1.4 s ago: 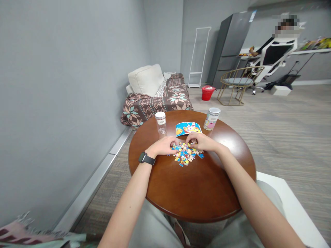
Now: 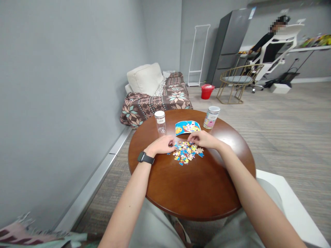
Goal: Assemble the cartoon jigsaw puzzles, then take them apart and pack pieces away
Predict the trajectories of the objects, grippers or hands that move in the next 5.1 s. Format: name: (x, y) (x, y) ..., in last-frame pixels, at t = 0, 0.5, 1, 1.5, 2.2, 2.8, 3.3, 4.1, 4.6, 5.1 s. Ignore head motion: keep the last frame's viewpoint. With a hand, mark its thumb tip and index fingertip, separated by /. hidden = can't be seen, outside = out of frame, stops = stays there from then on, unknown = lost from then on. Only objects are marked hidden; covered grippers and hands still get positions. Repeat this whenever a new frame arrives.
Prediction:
small pink jigsaw piece: hidden (192, 143) (192, 141) (192, 141) (185, 145) (184, 146) (184, 143) stops
left hand: (174, 148)/(173, 147) (174, 147)/(173, 146) (174, 147)/(174, 146) (174, 147)/(173, 146) (186, 147)/(183, 144) (183, 147)/(182, 144) (183, 144)/(183, 141) (183, 143)/(183, 141) stops
right hand: (194, 142)/(188, 143) (196, 148)/(193, 146) (194, 142)/(192, 143) (196, 140)/(192, 142) (186, 147)/(186, 145) (185, 147)/(185, 144) (186, 144)/(185, 145) stops

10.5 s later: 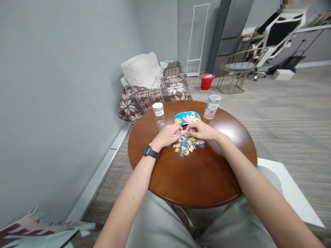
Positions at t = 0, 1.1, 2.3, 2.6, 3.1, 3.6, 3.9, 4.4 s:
clear plastic jar: (159, 115) (159, 115) (159, 115) (159, 115) (159, 115) (161, 116) (175, 120) (180, 126)
round silver jar lid: (158, 105) (158, 105) (158, 105) (158, 105) (158, 105) (160, 106) (183, 117) (188, 121)
left hand: (183, 134)/(182, 133) (183, 135)/(179, 137) (182, 136)/(180, 138) (182, 136)/(180, 138) (166, 123)/(165, 120) (166, 122)/(157, 112) (170, 127)/(171, 116) (179, 133)/(177, 126)
right hand: (187, 134)/(187, 135) (186, 134)/(186, 135) (189, 142)/(189, 141) (188, 141)/(189, 140) (188, 141)/(190, 140) (183, 129)/(183, 132) (183, 122)/(183, 113) (184, 120)/(185, 123)

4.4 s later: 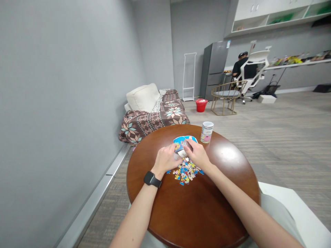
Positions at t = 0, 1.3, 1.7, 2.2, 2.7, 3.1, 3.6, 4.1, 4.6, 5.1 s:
clear plastic jar: (179, 152) (174, 162) (161, 144) (151, 140) (159, 141) stops
round silver jar lid: (187, 147) (205, 140) (202, 143) (204, 146) (207, 149) stops
left hand: (179, 158)/(177, 151) (174, 167)/(181, 165) (168, 146)/(162, 144) (161, 140)/(153, 138) (164, 145)/(158, 141) (167, 147)/(161, 143) stops
right hand: (183, 146)/(184, 148) (209, 140)/(198, 136) (197, 143)/(202, 142) (203, 146)/(204, 147) (174, 177)/(169, 159) (174, 174)/(172, 169) (177, 170)/(173, 167) (178, 170)/(173, 167) (176, 175)/(171, 165) (177, 172)/(174, 169)

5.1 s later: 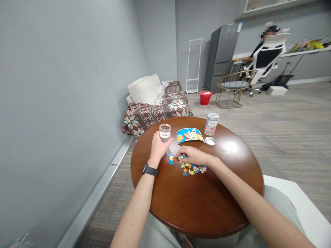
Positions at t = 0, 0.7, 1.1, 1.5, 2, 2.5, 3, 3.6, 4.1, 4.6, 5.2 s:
clear plastic jar: (164, 134) (165, 133) (165, 133) (165, 134) (165, 133) (165, 133) (171, 136) (175, 139) stops
small bunch of jigsaw pieces: (182, 157) (184, 157) (185, 157) (186, 157) (187, 156) (186, 159) (182, 143) (185, 139) hidden hidden hidden
left hand: (170, 139)/(164, 136) (171, 139)/(164, 136) (171, 139)/(165, 136) (171, 139)/(165, 136) (171, 139)/(165, 136) (171, 140)/(165, 136) (176, 143)/(171, 138) stops
right hand: (180, 162)/(176, 159) (183, 159)/(181, 157) (185, 161)/(182, 158) (186, 161)/(183, 158) (186, 160)/(185, 160) (186, 160)/(185, 162) (183, 143)/(182, 145) (187, 143)/(185, 143) (187, 156)/(186, 156) (188, 162)/(186, 158) (189, 163)/(186, 160)

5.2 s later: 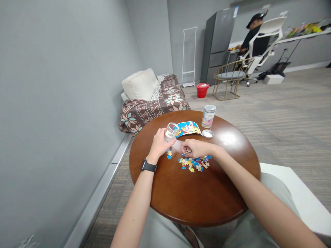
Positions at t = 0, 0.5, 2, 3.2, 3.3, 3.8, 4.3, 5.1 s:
clear plastic jar: (171, 133) (174, 137) (172, 133) (175, 138) (176, 139) (176, 138) (168, 131) (169, 132)
small bunch of jigsaw pieces: (185, 150) (182, 132) hidden hidden hidden hidden hidden hidden
small bunch of jigsaw pieces: hidden (191, 149) (190, 149) (181, 134) (181, 134) (181, 135) hidden hidden
left hand: (174, 140)/(170, 133) (175, 144)/(172, 134) (175, 141)/(171, 133) (178, 146)/(176, 134) (178, 146)/(176, 135) (179, 146)/(176, 134) (176, 139)/(168, 133) (177, 139)/(169, 133)
right hand: (187, 157)/(184, 154) (182, 133)/(182, 131) (192, 154)/(185, 151) (182, 134)/(182, 132) (181, 136)/(180, 133) (182, 136)/(179, 135) (191, 146)/(187, 142) (193, 150)/(192, 150)

